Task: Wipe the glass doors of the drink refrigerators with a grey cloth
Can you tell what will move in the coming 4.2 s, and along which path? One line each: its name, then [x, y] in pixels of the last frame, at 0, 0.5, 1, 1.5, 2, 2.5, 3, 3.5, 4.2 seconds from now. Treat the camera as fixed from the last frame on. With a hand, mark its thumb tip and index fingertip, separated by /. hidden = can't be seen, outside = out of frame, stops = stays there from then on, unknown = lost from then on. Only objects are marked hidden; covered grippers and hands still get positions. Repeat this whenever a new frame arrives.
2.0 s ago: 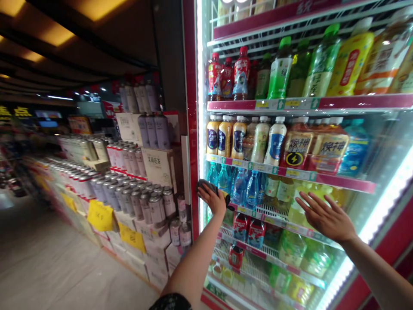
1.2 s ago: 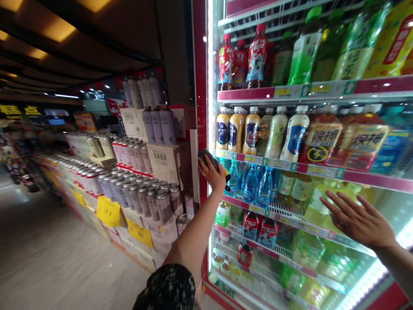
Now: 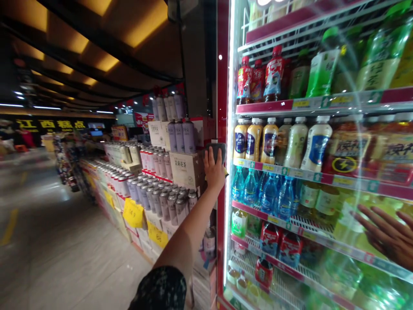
grey cloth with yellow underside: [216, 152] [217, 179] [217, 203] [233, 189] [228, 185] [237, 189] [256, 195] [266, 199] [265, 206]
left hand: [220, 166]/[220, 150] [218, 191]/[221, 178] [218, 218]/[222, 203] [244, 200]/[234, 187] [238, 193]/[227, 183] [247, 199]/[238, 187] [262, 210]/[263, 196] [270, 214]/[274, 200] [267, 221]/[276, 209]
right hand: [364, 237]/[355, 218] [363, 236]/[356, 217] [364, 234]/[356, 215] [363, 234]/[356, 216] [368, 232]/[355, 215] [365, 231]/[354, 215] [363, 227]/[353, 211] [364, 225]/[353, 209] [365, 224]/[354, 208]

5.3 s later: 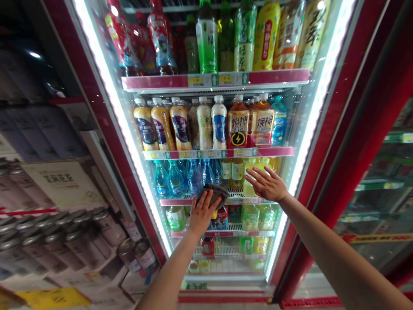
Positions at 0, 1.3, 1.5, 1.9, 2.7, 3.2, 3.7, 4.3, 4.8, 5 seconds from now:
grey cloth with yellow underside: [214, 195] [268, 190] [274, 198] [288, 202] [295, 209] [289, 215] [271, 215] [239, 216] [229, 210] [219, 218]
left hand: [210, 207]/[221, 197] [267, 204]/[280, 193] [272, 208]/[286, 200] [286, 212]/[299, 205] [288, 220]/[307, 216] [286, 224]/[300, 218] [269, 225]/[281, 218] [238, 227]/[246, 219] [229, 221]/[237, 213] [226, 225]/[225, 218]
right hand: [254, 185]/[245, 178] [309, 217]/[295, 207] [316, 219]/[301, 207] [326, 226]/[317, 208] [335, 240]/[323, 222] [334, 244]/[320, 228] [311, 246]/[298, 232] [270, 246]/[261, 231] [258, 239]/[251, 231] [257, 239]/[251, 233]

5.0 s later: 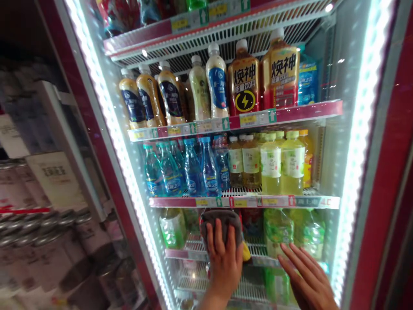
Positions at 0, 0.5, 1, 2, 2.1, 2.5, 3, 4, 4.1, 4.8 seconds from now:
grey cloth with yellow underside: [221, 226] [240, 228] [206, 239] [142, 235] [139, 228] [143, 247] [141, 240] [145, 232] [169, 228] [208, 230]
left hand: [235, 239]/[230, 223] [254, 244]/[256, 236] [219, 245]/[214, 237] [155, 234]/[137, 226] [151, 228]/[132, 222] [158, 247]/[142, 238] [158, 240]/[139, 233] [161, 232]/[142, 224] [185, 233]/[172, 222] [218, 241]/[216, 232]
right hand: [293, 271]/[278, 258] [281, 265]/[277, 261] [262, 265]/[253, 274] [253, 274]/[248, 276] [254, 275]/[248, 276] [254, 276]/[247, 276] [255, 275]/[247, 271] [254, 268]/[248, 269] [255, 266]/[249, 270] [257, 261]/[249, 265]

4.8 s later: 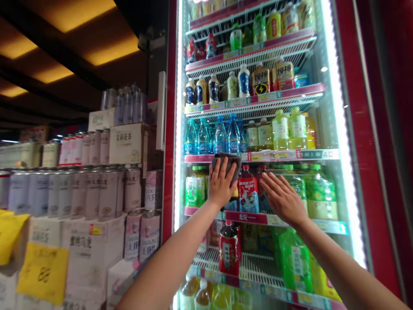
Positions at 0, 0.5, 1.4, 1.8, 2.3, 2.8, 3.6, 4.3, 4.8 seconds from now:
grey cloth with yellow underside: [227, 165] [230, 150] [243, 172] [268, 172] [271, 158] [274, 153] [321, 181] [359, 153] [356, 159]
left hand: [234, 181]/[234, 164] [241, 160]/[238, 144] [243, 192]/[254, 177] [268, 194]/[282, 177] [280, 174]/[287, 155] [284, 170]/[287, 149] [326, 205]/[347, 184] [361, 175]/[379, 152] [364, 184]/[379, 163]
right hand: [268, 195]/[260, 181] [271, 193]/[263, 178] [307, 214]/[290, 200] [307, 214]/[293, 199] [308, 214]/[292, 199] [332, 223]/[309, 204] [378, 223]/[352, 203] outside/[403, 187] outside/[408, 203]

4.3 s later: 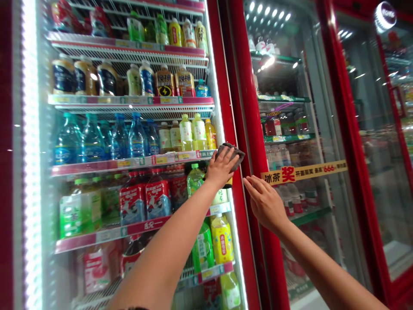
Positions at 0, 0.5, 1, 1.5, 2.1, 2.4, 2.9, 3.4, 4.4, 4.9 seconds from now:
grey cloth with yellow underside: [230, 158] [229, 162] [221, 184] [222, 186] [166, 187] [196, 209] [177, 214] [166, 222] [108, 220] [111, 226]
left hand: [232, 173]/[239, 156] [234, 180]/[239, 164] [222, 204]/[231, 188] [220, 206]/[230, 189] [178, 203]/[178, 183] [192, 233]/[204, 213] [175, 240]/[185, 219] [168, 245]/[175, 224] [122, 234]/[119, 212] [125, 238]/[121, 217]
right hand: [252, 194]/[241, 180] [256, 204]/[243, 190] [262, 212]/[248, 201] [256, 214]/[241, 203] [233, 220]/[220, 210] [220, 220]/[207, 211] [209, 219]/[196, 206] [191, 226]/[184, 211] stops

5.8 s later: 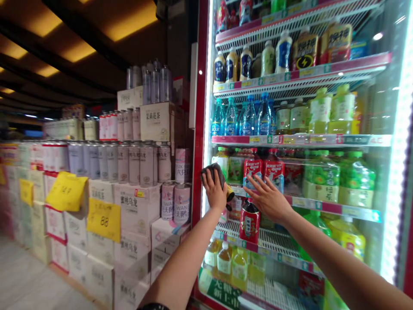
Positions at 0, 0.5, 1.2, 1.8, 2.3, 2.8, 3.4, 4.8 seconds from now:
grey cloth with yellow underside: [214, 176] [202, 169] [203, 187] [201, 180] [209, 181] [225, 182] [242, 180] [341, 194]
left hand: [224, 183]/[217, 168] [212, 172]/[202, 161] [212, 190]/[202, 179] [209, 183]/[198, 173] [217, 188]/[213, 174] [232, 194]/[232, 178] [248, 195]/[251, 179] [276, 190]/[279, 173]
right hand: [253, 198]/[241, 187] [252, 201]/[242, 188] [252, 203]/[244, 188] [253, 201]/[243, 188] [250, 201]/[242, 187] [261, 203]/[249, 192] [304, 212]/[286, 203] [327, 208]/[324, 190]

